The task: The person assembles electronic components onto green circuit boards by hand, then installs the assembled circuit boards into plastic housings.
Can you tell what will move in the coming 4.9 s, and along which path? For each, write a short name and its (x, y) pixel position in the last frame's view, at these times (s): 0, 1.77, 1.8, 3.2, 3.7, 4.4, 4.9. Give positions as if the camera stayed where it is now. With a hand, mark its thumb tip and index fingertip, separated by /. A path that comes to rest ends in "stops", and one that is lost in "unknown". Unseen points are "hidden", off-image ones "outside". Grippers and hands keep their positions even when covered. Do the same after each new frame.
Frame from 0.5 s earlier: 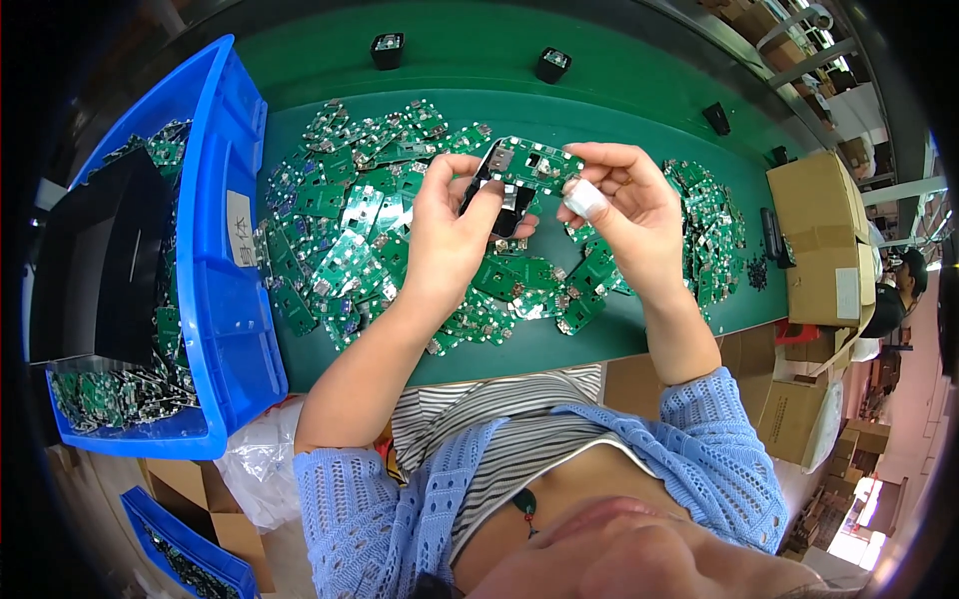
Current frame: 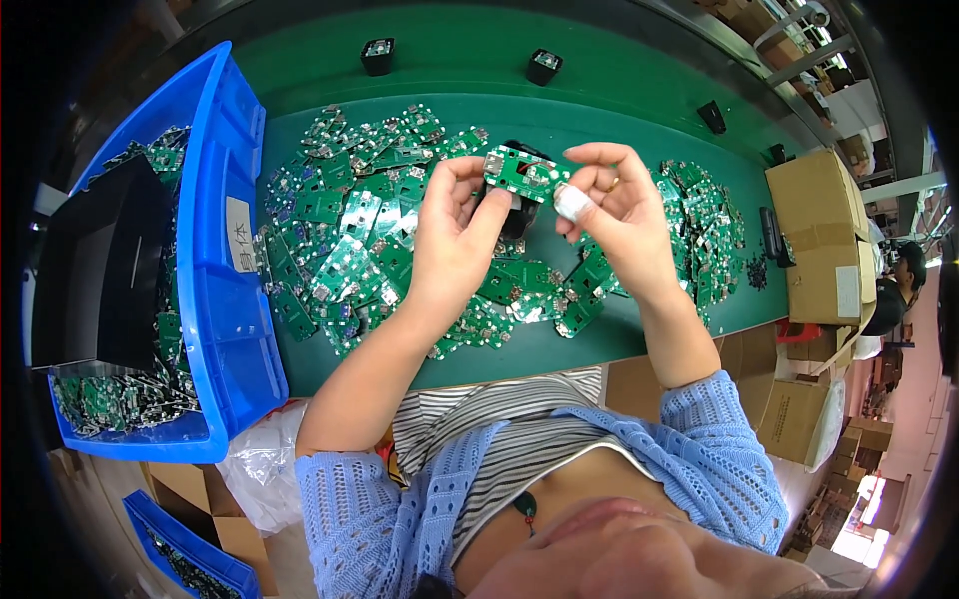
green circuit board: (526, 174) (527, 185) (527, 185) (526, 188) (526, 188) (516, 186) (519, 244)
black plastic housing: (517, 207) (500, 210) (500, 210) (500, 215) (506, 206) (497, 189) (537, 214)
left hand: (503, 187)/(494, 166) (515, 199)/(507, 152) (513, 201)/(508, 155) (516, 203)/(515, 163) (520, 200)/(519, 160) (499, 183)/(488, 144) (530, 219)/(526, 191)
right hand: (567, 197)/(572, 155) (552, 216)/(559, 200) (551, 216)/(558, 200) (534, 216)/(544, 203) (536, 199)/(529, 163) (549, 183)/(552, 155) (550, 239)/(563, 211)

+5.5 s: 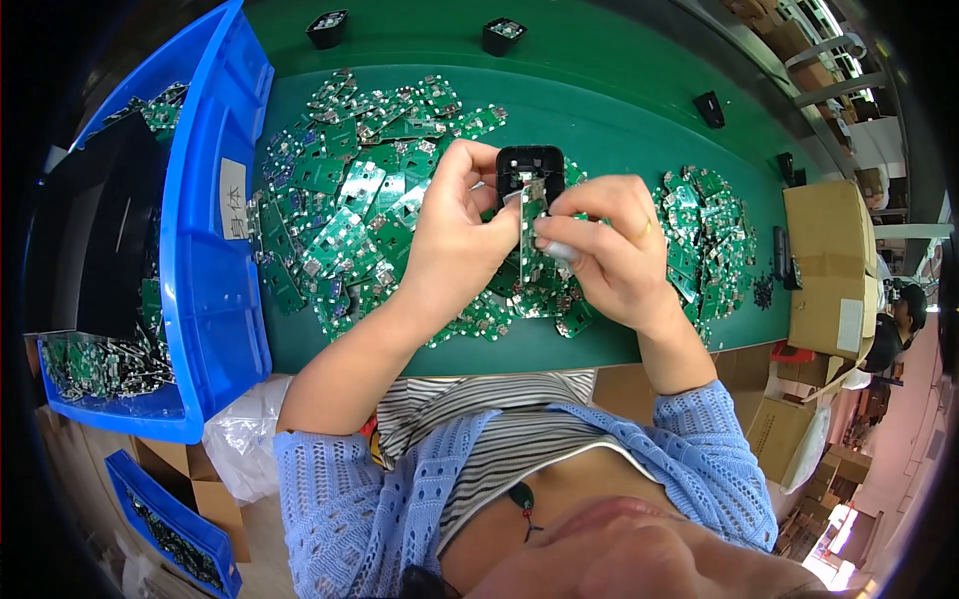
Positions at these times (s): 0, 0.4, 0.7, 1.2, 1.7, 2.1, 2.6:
green circuit board: (532, 228) (558, 192) (561, 187) (549, 184) (541, 187) (536, 185) (594, 65)
black plastic housing: (527, 183) (549, 190) (546, 189) (538, 190) (540, 190) (535, 188) (593, 71)
left hand: (529, 199)/(515, 164) (540, 195)/(531, 158) (555, 204)/(536, 157) (540, 202)/(524, 156) (537, 195)/(524, 152) (536, 192)/(519, 144) (539, 213)/(527, 143)
right hand: (552, 244)/(546, 219) (582, 219)/(576, 190) (585, 223)/(579, 192) (567, 224)/(564, 191) (554, 222)/(558, 154) (548, 207)/(555, 150) (604, 53)/(616, 48)

